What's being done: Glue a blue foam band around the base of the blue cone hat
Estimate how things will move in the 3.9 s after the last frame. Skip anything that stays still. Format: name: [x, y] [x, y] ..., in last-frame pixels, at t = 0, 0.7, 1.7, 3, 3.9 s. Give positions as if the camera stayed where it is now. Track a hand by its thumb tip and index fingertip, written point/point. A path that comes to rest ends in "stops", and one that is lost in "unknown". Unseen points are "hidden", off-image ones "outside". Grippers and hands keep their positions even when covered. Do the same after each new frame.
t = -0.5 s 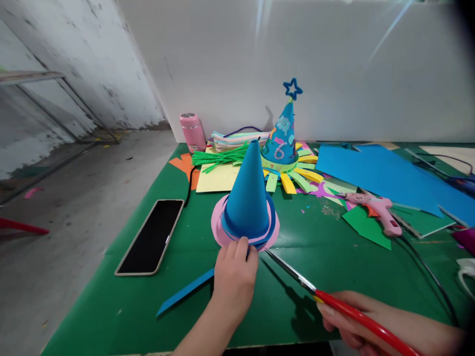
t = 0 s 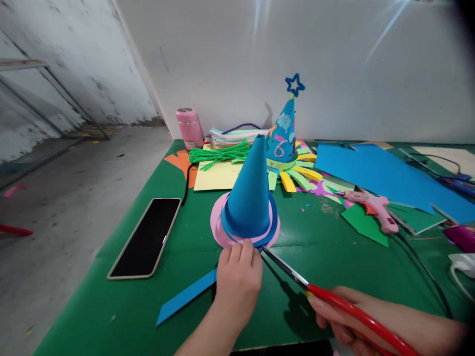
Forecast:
long blue foam strip: [273, 208] [272, 208] [272, 204] [214, 180] [210, 209]
short blue foam strip: hidden hidden hidden [179, 306] [152, 310]
red and yellow scissors: [322, 296] [312, 296] hidden [295, 283] [348, 247]
left hand: [251, 256]/[254, 250] [253, 265]/[255, 257] [250, 264]/[251, 257] [248, 264]/[250, 257] [244, 284]/[242, 282]

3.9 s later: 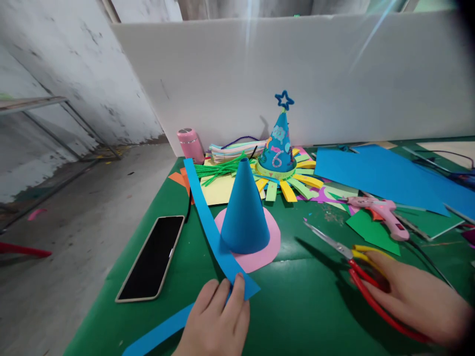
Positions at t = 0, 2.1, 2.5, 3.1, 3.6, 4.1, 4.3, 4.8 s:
long blue foam strip: [210, 227] [258, 330] [256, 334] outside outside [277, 299] [277, 289] [286, 282]
short blue foam strip: [157, 334] [213, 213] stops
red and yellow scissors: [355, 259] [370, 251] stops
left hand: [245, 306]/[245, 302] [171, 274]/[207, 270] [161, 252]/[168, 256] [273, 292]/[255, 309] [280, 312]/[263, 319] [288, 288]/[279, 301] [291, 279]/[284, 294] [294, 279]/[287, 290]

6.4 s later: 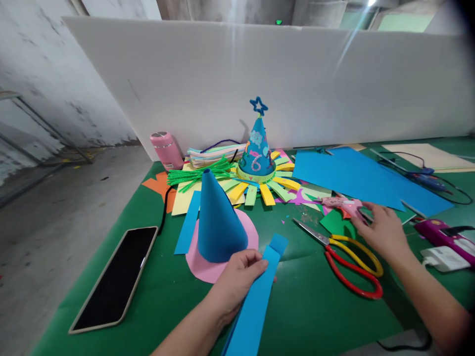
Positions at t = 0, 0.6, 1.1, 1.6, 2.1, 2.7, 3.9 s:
long blue foam strip: [256, 302] [258, 294] [255, 296] [259, 298] [284, 310] [281, 305] [271, 299]
pink hot glue gun: [347, 207] [363, 199] [348, 196] [323, 207] [311, 221] [320, 228] [377, 206]
small pink foam circle: hidden hidden [331, 206] [306, 211] [294, 232] [289, 236] [298, 218]
left hand: [275, 260]/[267, 268] [273, 256]/[267, 264] [269, 257]/[266, 264] [278, 260]/[274, 270] [304, 278]/[316, 279] [292, 254]/[299, 264] [294, 246]/[290, 257]
right hand: [350, 216]/[356, 204] [363, 212]/[361, 210] [355, 209]/[355, 207] [329, 217]/[329, 225] [320, 237]/[313, 231] [332, 239]/[323, 237] [385, 226]/[382, 235]

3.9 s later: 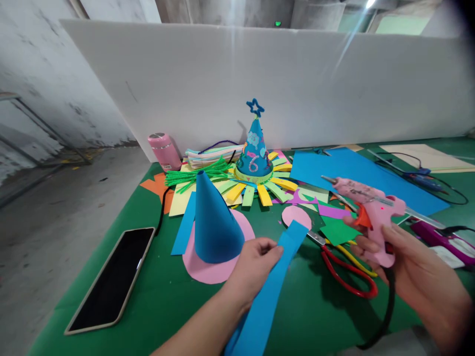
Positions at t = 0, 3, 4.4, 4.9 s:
long blue foam strip: [266, 299] [244, 315] stops
pink hot glue gun: [371, 206] [327, 279] [337, 281] [329, 278]
left hand: [289, 246]/[285, 257] [259, 271]/[259, 282] [258, 275]/[259, 280] [260, 276]/[260, 282]
right hand: [379, 226]/[375, 235] [332, 324]/[325, 292] [346, 315]/[334, 295] [337, 320]/[329, 294]

